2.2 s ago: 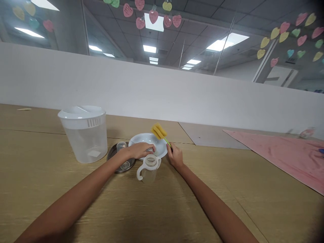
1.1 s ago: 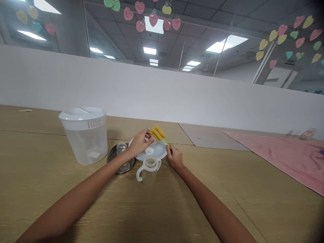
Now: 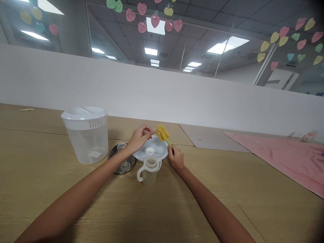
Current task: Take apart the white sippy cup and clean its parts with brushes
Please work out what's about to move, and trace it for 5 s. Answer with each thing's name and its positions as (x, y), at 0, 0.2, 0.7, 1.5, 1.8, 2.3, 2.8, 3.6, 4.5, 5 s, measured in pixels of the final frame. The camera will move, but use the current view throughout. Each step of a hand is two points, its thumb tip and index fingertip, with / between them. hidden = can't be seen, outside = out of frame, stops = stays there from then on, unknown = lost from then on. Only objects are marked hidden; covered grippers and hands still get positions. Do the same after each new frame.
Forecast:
white screw collar ring: (150, 151) (150, 151) (150, 151) hidden hidden hidden (152, 151) (150, 152) (152, 142) (154, 132)
left hand: (155, 131)/(151, 132) (149, 133)/(147, 133) (123, 156)/(125, 155) (152, 150)/(153, 150) (152, 155)/(156, 153) (148, 156)/(154, 156) (153, 149)/(156, 151) (153, 156)/(152, 156) (157, 143)/(152, 148) (160, 135)/(158, 136)

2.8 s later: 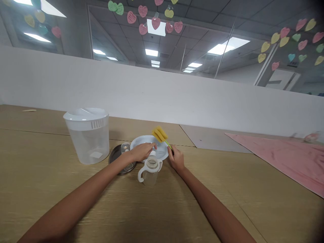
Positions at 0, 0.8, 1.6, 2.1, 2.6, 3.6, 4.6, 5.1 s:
white screw collar ring: (153, 151) (150, 152) (153, 142) (155, 133) (154, 135) hidden (119, 152) (123, 154)
left hand: (153, 149)/(156, 152) (154, 156)/(153, 157) (158, 144)/(153, 148) (160, 136)/(158, 137) (156, 135)/(157, 130) unknown

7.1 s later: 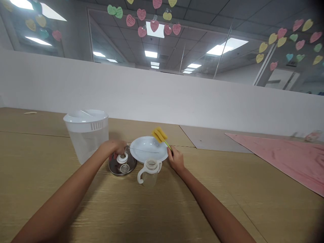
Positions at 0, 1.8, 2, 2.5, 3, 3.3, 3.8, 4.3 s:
yellow sponge brush with green handle: (164, 139) (163, 139) (163, 139) (163, 139) (171, 138) (166, 140) hidden hidden
thin wire straw brush: (144, 151) (144, 151) (144, 151) (146, 152) (148, 143) (145, 141) (147, 146) (149, 134)
left hand: (121, 157)/(123, 157) (119, 154)/(119, 157) (129, 147)/(126, 151) (130, 149)/(135, 150) (137, 138)/(144, 139) (144, 132)/(154, 132) (146, 160)/(147, 160) (131, 150)/(138, 150)
right hand: (168, 149)/(168, 153) (168, 149)/(168, 153) (168, 149)/(168, 152) (168, 149)/(167, 153) (175, 147)/(175, 147) (171, 150)/(172, 150) (172, 144)/(172, 140) (153, 133)/(150, 134)

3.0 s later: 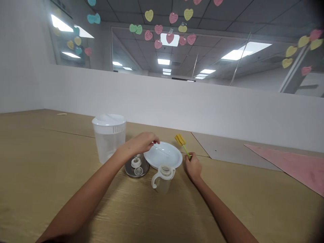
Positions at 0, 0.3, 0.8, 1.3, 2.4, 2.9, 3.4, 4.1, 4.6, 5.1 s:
yellow sponge brush with green handle: (183, 145) (178, 147) hidden hidden (184, 162) stops
thin wire straw brush: (161, 148) (161, 147) (162, 151) (162, 140) (195, 126) (193, 127) (178, 137) (188, 142) (204, 171) (208, 214)
clear spout with weighted straw: (139, 171) (139, 171) hidden hidden (141, 160) (140, 155) (149, 145) (166, 140) (167, 157) (174, 172)
left hand: (152, 143)/(158, 144) (161, 138)/(171, 139) (161, 165)/(162, 166) (147, 154)/(153, 154) (141, 160)/(144, 160) (141, 155)/(144, 153) (150, 147)/(152, 146) (163, 141)/(168, 143) (162, 153)/(165, 161) (166, 164)/(172, 176)
right hand: (187, 155)/(188, 155) (183, 158)/(184, 158) (185, 152)/(185, 147) (167, 139)/(163, 140) (186, 126)/(181, 128) (183, 127)/(177, 130) (167, 137)/(161, 144) (174, 138)/(168, 142) (209, 156)/(191, 166) (203, 190)/(174, 203)

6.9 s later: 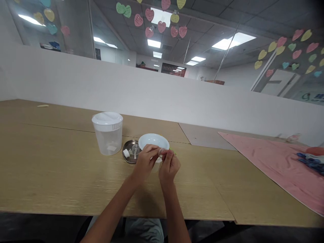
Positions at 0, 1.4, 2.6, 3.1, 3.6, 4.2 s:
thin wire straw brush: (169, 155) (171, 148) (165, 154) (165, 154) (165, 155) (165, 157)
clear spout with weighted straw: (161, 154) (155, 143) (156, 146) (156, 148) (159, 154) (158, 155)
left hand: (159, 153)/(164, 152) (155, 142)/(157, 145) (157, 147)/(159, 147) (157, 148)/(159, 148) (159, 155)/(161, 155) (160, 160)/(156, 150)
right hand: (171, 152)/(160, 155) (184, 147)/(177, 150) (171, 153)/(164, 153) (170, 153)/(164, 153) (168, 153)/(163, 155) (169, 153)/(168, 151)

